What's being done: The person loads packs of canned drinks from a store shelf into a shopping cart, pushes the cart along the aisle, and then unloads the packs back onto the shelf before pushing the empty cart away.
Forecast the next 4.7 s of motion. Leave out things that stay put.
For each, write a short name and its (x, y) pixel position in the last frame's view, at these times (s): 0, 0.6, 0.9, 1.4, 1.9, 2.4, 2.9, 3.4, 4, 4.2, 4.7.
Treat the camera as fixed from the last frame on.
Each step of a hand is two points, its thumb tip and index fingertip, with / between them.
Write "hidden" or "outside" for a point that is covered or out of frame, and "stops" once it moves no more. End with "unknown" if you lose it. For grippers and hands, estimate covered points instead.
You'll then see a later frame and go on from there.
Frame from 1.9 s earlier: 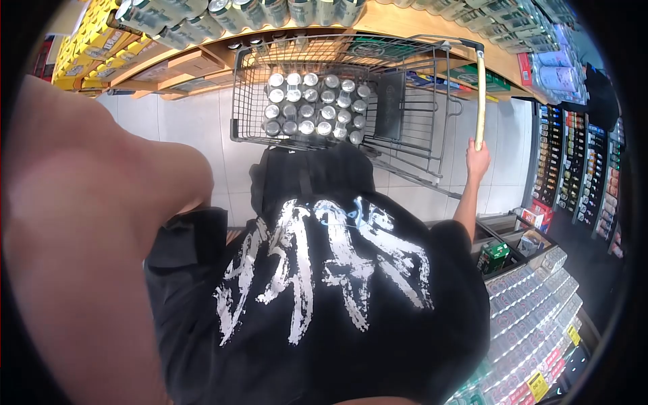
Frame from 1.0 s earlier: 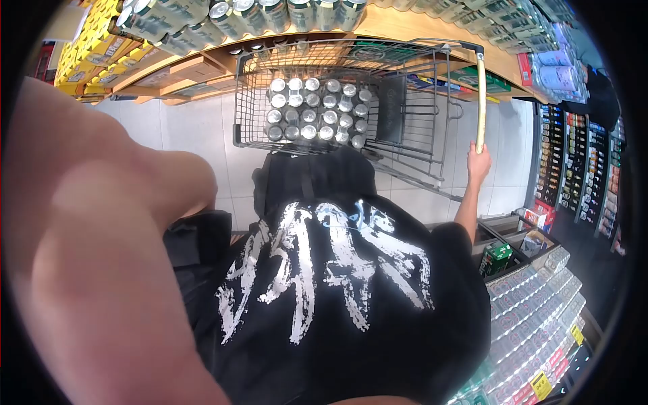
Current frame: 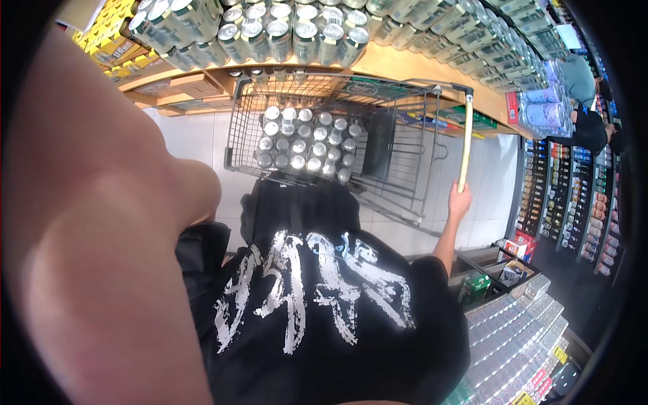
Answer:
six-pack of green cans: (330, 38) (330, 38) (332, 30) (332, 30) (332, 67) (337, 154) (343, 171) (350, 173) stops
right hand: (456, 180)/(460, 187) (409, 102)/(413, 102) (355, 24)/(370, 38) (348, 30)/(359, 34) (347, 94)/(363, 95) (348, 160)/(366, 167) (351, 183)/(359, 186) (362, 182)/(376, 179) (323, 90)/(332, 85) (279, 43)/(289, 33) outside

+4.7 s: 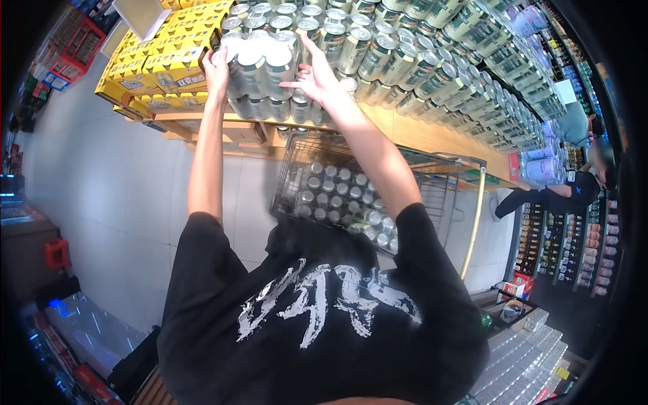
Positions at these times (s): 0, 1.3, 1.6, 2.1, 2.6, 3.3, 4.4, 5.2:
six-pack of green cans: (260, 64) (250, 69) (251, 69) (269, 111) (342, 180) (389, 199) (395, 201) (395, 201)
left hand: (225, 45)/(210, 50) (224, 58)/(231, 63) (224, 63)/(225, 64) (250, 126)/(233, 110) (323, 193)/(320, 179) (378, 201)/(373, 192) (299, 135)/(300, 130) (294, 102)/(289, 106)
right hand: (303, 39)/(311, 54) (270, 55)/(294, 46) (270, 60)/(293, 47) (284, 131)/(313, 98) (360, 184)/(369, 169) (402, 197)/(413, 195) (346, 90)/(361, 94) (336, 99)/(357, 90)

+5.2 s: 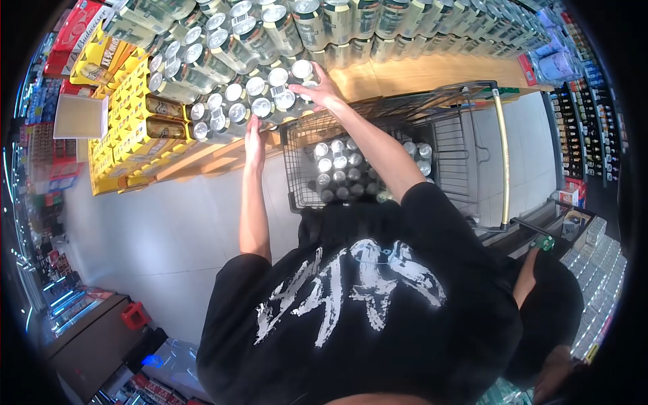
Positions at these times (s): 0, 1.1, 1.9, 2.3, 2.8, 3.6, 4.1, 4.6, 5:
six-pack of green cans: (280, 91) (289, 111) (347, 174) (349, 191) (352, 191) stops
six-pack of green cans: (220, 114) (220, 114) (220, 114) (220, 114) (220, 114) (220, 117) (222, 116) (224, 117) (249, 156)
left hand: (254, 116)/(256, 117) (269, 121)/(264, 120) (328, 177)/(318, 178) (335, 193)/(325, 192) (329, 191)/(323, 189) (197, 135)/(197, 137) (200, 142)/(201, 141) (203, 130)/(205, 127) (219, 170)/(223, 164)
right hand: (292, 91)/(314, 66) (302, 117)/(311, 76) (358, 165)/(371, 152) (357, 180)/(373, 172) (362, 179)/(375, 167) (218, 115)/(248, 92) (225, 116)/(247, 88) (229, 120)/(245, 90) (261, 160)/(264, 123)

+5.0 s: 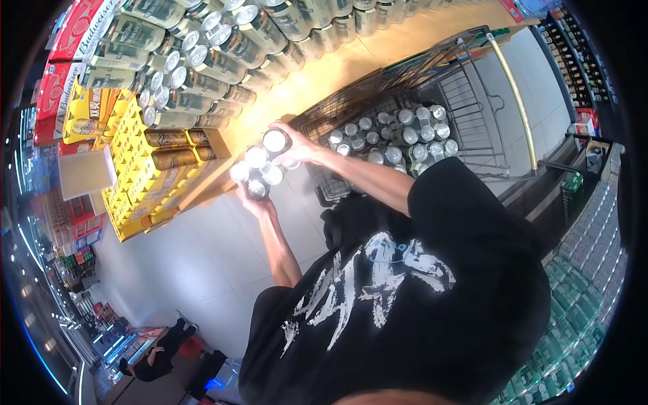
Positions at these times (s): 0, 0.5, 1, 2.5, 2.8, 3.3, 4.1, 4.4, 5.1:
wire shopping cart: (410, 124) (410, 124) (410, 124) (410, 124) (410, 124) (406, 116) (396, 118) (401, 117) (398, 136)
six-pack of green cans: (264, 162) (334, 145) (359, 135) (366, 135) (372, 138) stops
left hand: (238, 184)/(240, 177) (310, 159)/(310, 164) (340, 142)/(338, 143) (357, 148)/(345, 140) (338, 167)/(330, 160) (351, 212)/(345, 196) (412, 210)/(411, 190) (397, 200)/(367, 179) (373, 182)/(356, 182)
right hand: (277, 163)/(270, 126) (347, 145)/(356, 111) (370, 127)/(381, 110) (384, 141)/(385, 123) (485, 166)/(488, 155) (527, 142)/(535, 135) (527, 153)/(526, 154) (529, 156)/(530, 162) (534, 172)/(535, 175)

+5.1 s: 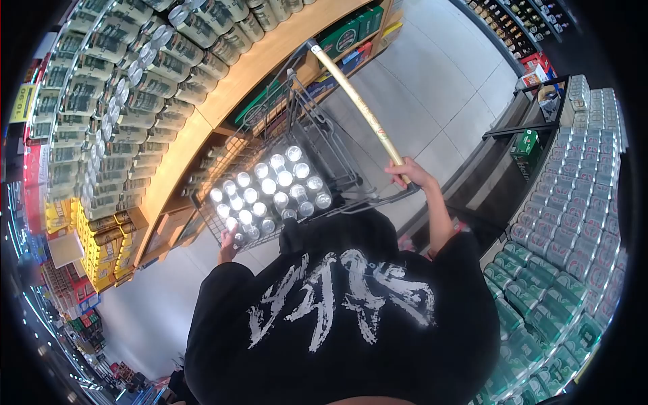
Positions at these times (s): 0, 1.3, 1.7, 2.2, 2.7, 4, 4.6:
wire shopping cart: (289, 167) (319, 127) (337, 115) (348, 104) (368, 94) (384, 68) (389, 62)
left hand: (235, 226)/(230, 227) (262, 190)/(250, 197) (277, 171)/(268, 181) (285, 159)/(272, 163) (313, 138)/(300, 142) (338, 111)/(303, 109) (349, 102)/(314, 100)
right hand: (387, 170)/(393, 172) (430, 119)/(436, 125) (449, 106)/(451, 110) (462, 95)/(462, 99) (474, 84)/(475, 88) (487, 47)/(487, 62) (490, 45)/(490, 58)

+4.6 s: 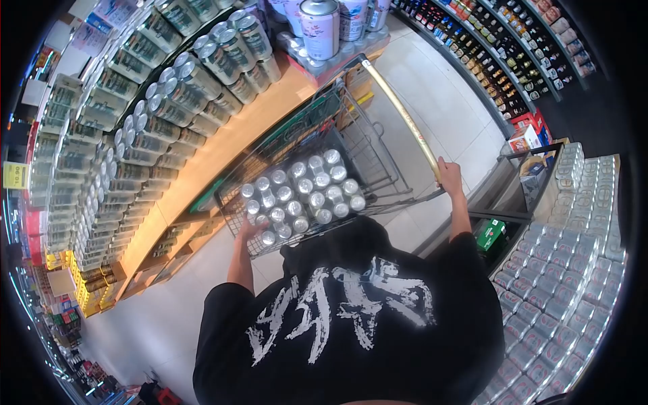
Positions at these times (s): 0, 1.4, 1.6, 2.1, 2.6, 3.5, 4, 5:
six-pack of green cans: (335, 200) (335, 200) (335, 200) (335, 196) (339, 193) (322, 164) (292, 133) (271, 83)
left hand: (269, 224)/(245, 212) (274, 218)/(258, 213) (269, 216)/(253, 212) (305, 206)/(305, 199) (330, 202)/(305, 191) (314, 206)/(287, 186) (269, 151)/(256, 143) (254, 95)/(246, 98)
right hand: (440, 157)/(436, 174) (430, 130)/(426, 133) (403, 153)/(403, 152) (354, 182)/(364, 171) (349, 185)/(357, 184) (351, 179)/(372, 162) (307, 117)/(323, 113) (277, 68)/(284, 68)

